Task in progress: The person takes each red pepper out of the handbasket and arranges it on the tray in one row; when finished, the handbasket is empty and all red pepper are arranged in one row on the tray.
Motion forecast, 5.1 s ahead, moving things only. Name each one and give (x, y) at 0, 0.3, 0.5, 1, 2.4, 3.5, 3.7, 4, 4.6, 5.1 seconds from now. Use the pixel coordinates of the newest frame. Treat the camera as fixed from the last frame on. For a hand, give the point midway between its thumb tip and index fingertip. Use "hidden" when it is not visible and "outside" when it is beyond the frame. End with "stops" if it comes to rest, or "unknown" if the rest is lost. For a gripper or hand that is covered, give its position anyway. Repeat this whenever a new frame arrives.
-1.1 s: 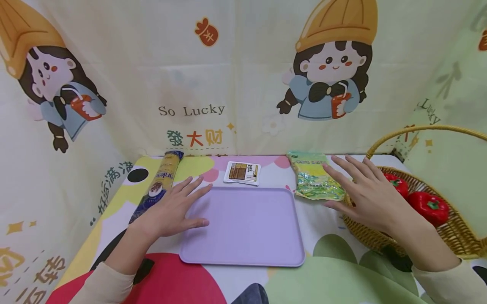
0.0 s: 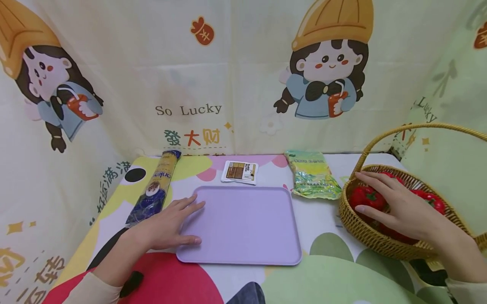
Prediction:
red bell pepper: (367, 200) (367, 200) (367, 200) (367, 200) (365, 205) (366, 203) (367, 203) (367, 200) (359, 190) (344, 189)
left hand: (200, 224) (198, 227) (196, 228) (196, 228) (187, 233) (185, 230) (186, 229) (186, 229) (188, 238) (187, 236)
right hand: (359, 195) (360, 196) (363, 197) (367, 199) (369, 203) (368, 200) (370, 200) (369, 197) (363, 189) (345, 189)

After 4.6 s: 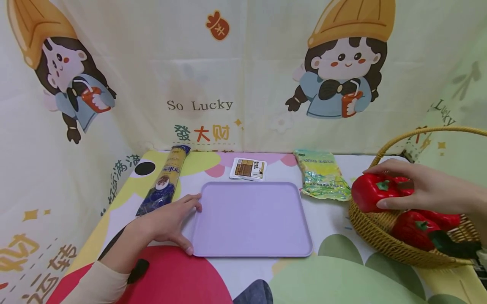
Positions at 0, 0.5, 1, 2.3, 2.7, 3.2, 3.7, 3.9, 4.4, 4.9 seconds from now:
red bell pepper: (374, 193) (359, 191) (341, 188) (302, 185) (301, 183) (296, 183) (285, 181) (281, 181) (276, 179) (270, 184)
right hand: (377, 192) (359, 191) (343, 189) (303, 185) (301, 183) (297, 183) (285, 182) (280, 181) (274, 179) (268, 186)

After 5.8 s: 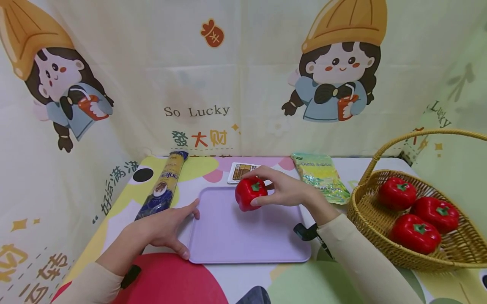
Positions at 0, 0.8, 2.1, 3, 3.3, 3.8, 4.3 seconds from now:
red bell pepper: (250, 193) (235, 191) (222, 194) stops
right hand: (248, 194) (232, 189) (217, 192) (210, 193) (212, 193) (216, 190) (233, 188)

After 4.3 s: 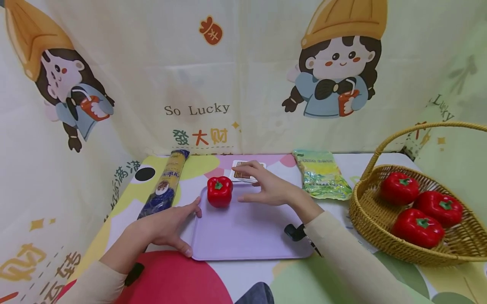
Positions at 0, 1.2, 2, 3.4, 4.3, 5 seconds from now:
right hand: (234, 186) (277, 192) (308, 192) (348, 188) (381, 198) (398, 205)

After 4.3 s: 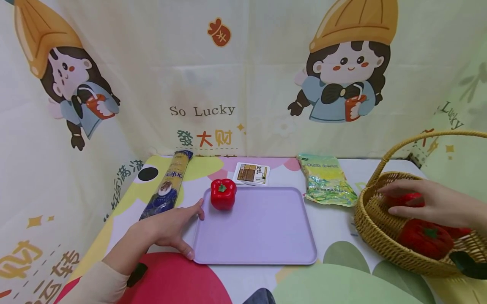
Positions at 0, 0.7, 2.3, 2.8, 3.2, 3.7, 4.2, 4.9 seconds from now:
red bell pepper: (425, 239) (425, 239) (412, 233) (406, 226) (402, 227) (399, 214) (384, 204) (363, 201)
right hand: (388, 205) (405, 213) (409, 229) (401, 215) (399, 222) (398, 209) (388, 199) (365, 197)

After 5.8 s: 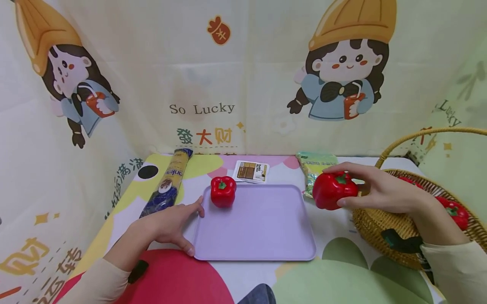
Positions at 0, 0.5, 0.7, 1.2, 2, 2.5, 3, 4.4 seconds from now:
red bell pepper: (335, 190) (322, 186) (315, 186) (299, 187) (270, 190) (263, 191) (256, 191) (247, 188)
right hand: (337, 190) (322, 187) (316, 187) (299, 187) (268, 190) (258, 192) (251, 192) (242, 187)

